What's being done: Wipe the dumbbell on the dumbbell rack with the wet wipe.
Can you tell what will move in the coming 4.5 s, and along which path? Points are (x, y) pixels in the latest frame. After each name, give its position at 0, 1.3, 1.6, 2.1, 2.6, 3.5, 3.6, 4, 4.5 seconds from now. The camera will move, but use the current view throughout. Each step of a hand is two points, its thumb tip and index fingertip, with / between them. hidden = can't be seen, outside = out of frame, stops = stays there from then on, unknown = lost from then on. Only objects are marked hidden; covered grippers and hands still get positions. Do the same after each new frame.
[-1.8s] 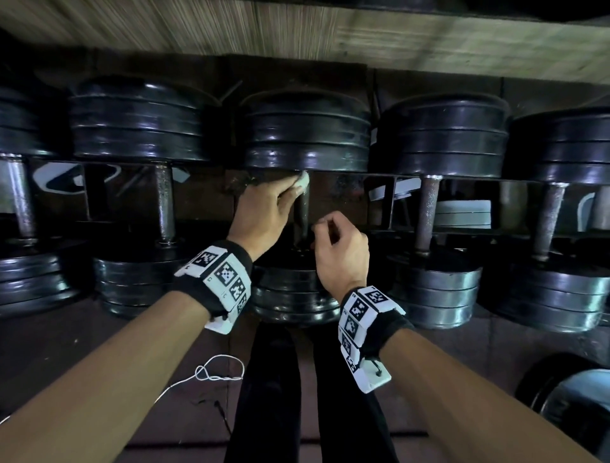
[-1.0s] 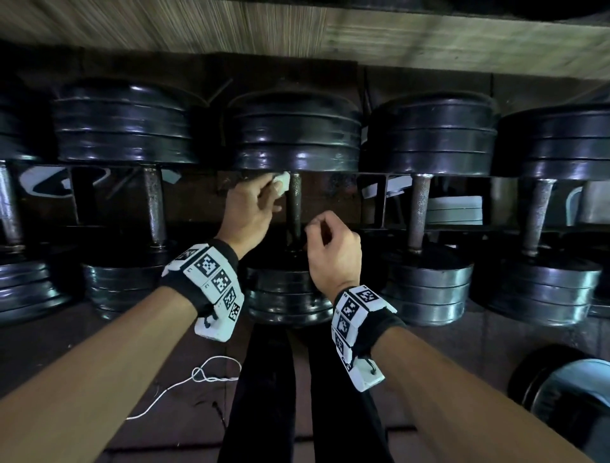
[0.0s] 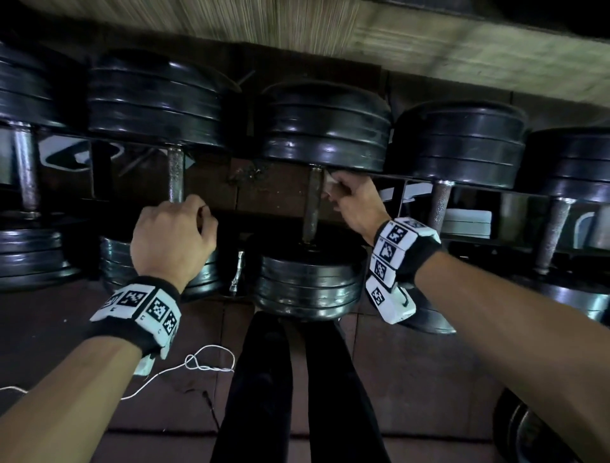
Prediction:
small white wet wipe: (329, 181) (326, 201) (326, 210) (326, 209) (325, 230) (328, 195) (329, 179) (331, 193) (328, 180)
right hand: (326, 185)/(322, 189) (328, 202)/(320, 206) (331, 213)/(320, 219) (328, 218)/(323, 223) (327, 233)/(322, 242) (327, 199)/(319, 206) (326, 184)/(318, 192) (330, 197)/(324, 196) (328, 187)/(328, 191)

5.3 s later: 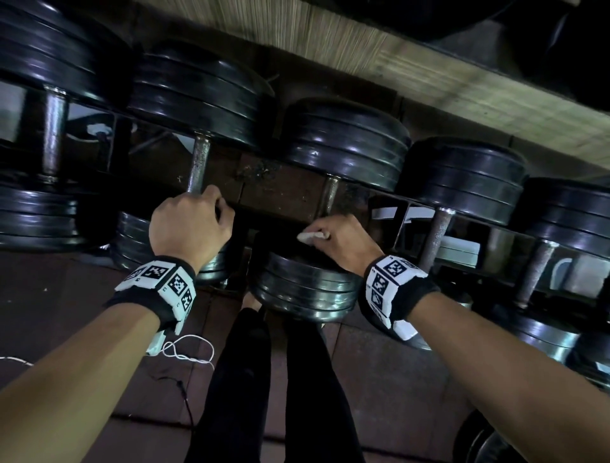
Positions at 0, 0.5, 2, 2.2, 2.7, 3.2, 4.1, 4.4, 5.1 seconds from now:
small white wet wipe: (310, 237) (307, 237) (303, 221) (316, 186) (313, 190) (314, 189) (315, 196) (312, 204) (302, 232)
left hand: (219, 206)/(211, 212) (243, 206)/(237, 200) (306, 219)/(310, 216) (317, 194)/(318, 186) (314, 202)/(322, 199) (313, 207)/(320, 204) (314, 204)/(323, 192) (315, 211)/(323, 200) (306, 238)/(312, 234)
right hand: (306, 234)/(304, 231) (305, 236)/(305, 235) (441, 268)/(433, 271) stops

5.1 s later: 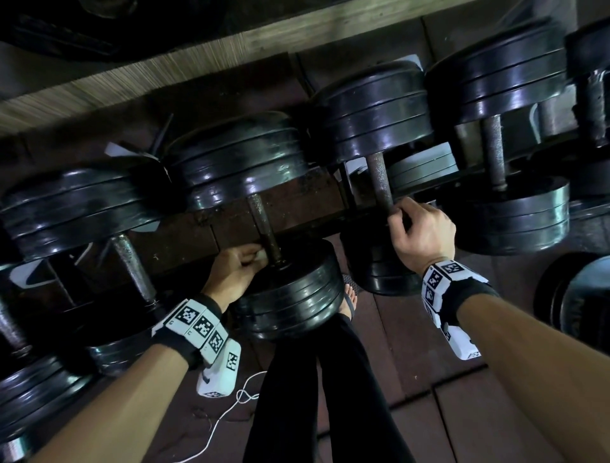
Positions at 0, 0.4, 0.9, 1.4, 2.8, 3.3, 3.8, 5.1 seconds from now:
small white wet wipe: (259, 255) (249, 202) (300, 212) (359, 225) (377, 226) (399, 217) (402, 210) (380, 223)
left hand: (266, 258)/(269, 250) (249, 213)/(255, 203) (265, 262)/(267, 260) (361, 230)/(358, 221) (321, 246)/(315, 259) (322, 247)/(318, 259) (327, 242)/(318, 253) (393, 223)/(388, 220)
right hand: (396, 211)/(397, 216) (398, 212)/(400, 219) (396, 213)/(398, 220) (384, 211)/(379, 195) (384, 226)/(383, 228) (403, 218)/(404, 217) (399, 214)/(402, 217) (414, 205)/(406, 210)

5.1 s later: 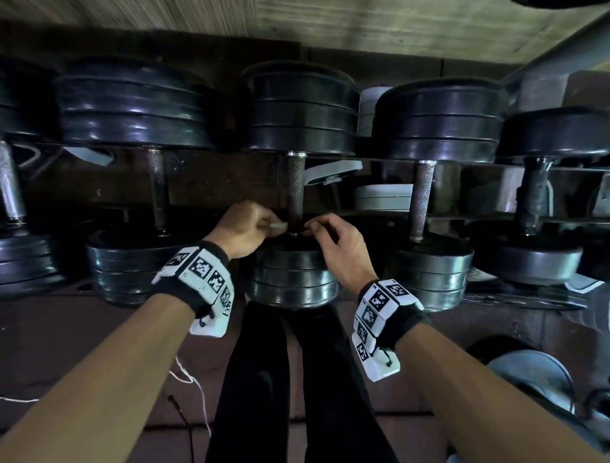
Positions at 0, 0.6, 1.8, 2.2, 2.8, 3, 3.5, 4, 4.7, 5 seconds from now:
small white wet wipe: (277, 228) hidden (312, 171) (282, 167) (274, 181) (276, 168) (279, 163) (310, 199) (312, 168) (310, 167)
left hand: (289, 232)/(289, 228) (281, 230)/(283, 226) (266, 218)/(281, 221) (272, 212)/(281, 213) (271, 178)/(266, 180) (279, 169)/(278, 175) (283, 158)/(283, 172) (307, 197)/(302, 193) (185, 214)/(182, 220) (184, 213)/(180, 221)
right hand: (315, 222)/(308, 225) (318, 223)/(308, 226) (311, 166)/(306, 167) (285, 166)/(286, 184) (308, 203)/(299, 210) (311, 205)/(298, 216) (312, 208)/(299, 219) (311, 185)/(302, 177) (313, 174)/(306, 166) (312, 175)/(305, 175)

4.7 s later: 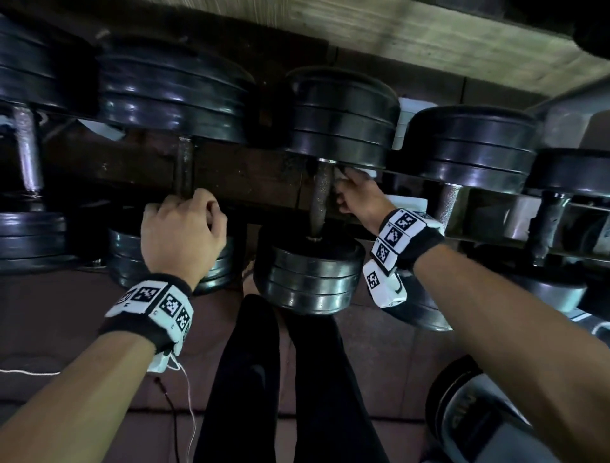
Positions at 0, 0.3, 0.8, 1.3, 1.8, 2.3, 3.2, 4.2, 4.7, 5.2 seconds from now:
small white wet wipe: (339, 175) (338, 174) (338, 180) (339, 184) (337, 188) (335, 199) (332, 220) (336, 194) (339, 189) (342, 184)
right hand: (339, 181)/(333, 173) (338, 182)/(333, 182) (342, 185)/(331, 188) (343, 192)/(331, 192) (339, 195)/(327, 197) (338, 188)/(328, 192) (335, 225)/(329, 231) (338, 200)/(331, 205) (336, 193)/(322, 193) (345, 189)/(342, 182)

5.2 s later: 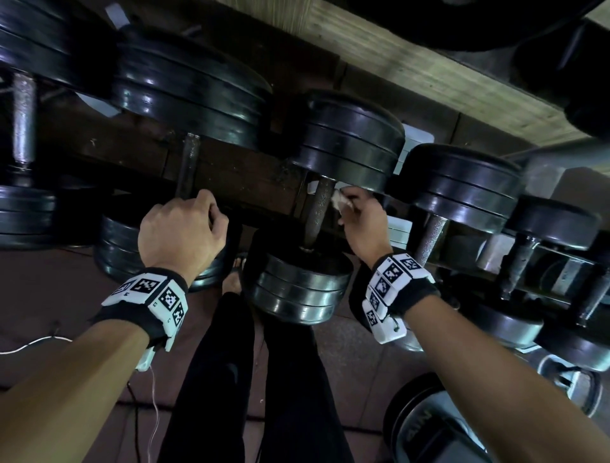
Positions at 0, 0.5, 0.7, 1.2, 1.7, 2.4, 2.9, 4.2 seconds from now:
small white wet wipe: (339, 200) (342, 194) (331, 206) (324, 199) (312, 205) (335, 245) (319, 187) (302, 222)
left hand: (212, 210)/(204, 219) (211, 211)/(203, 218) (212, 211)/(204, 217) (212, 210)/(204, 218) (210, 209)/(203, 217) (332, 257)/(334, 248) (322, 197)/(316, 188) (306, 218)/(310, 227)
right hand: (342, 205)/(340, 198) (347, 202)/(344, 191) (331, 219)/(327, 206) (330, 214)/(321, 200) (317, 214)/(306, 211) (339, 252)/(346, 235) (420, 263)/(419, 259) (424, 271)/(420, 273)

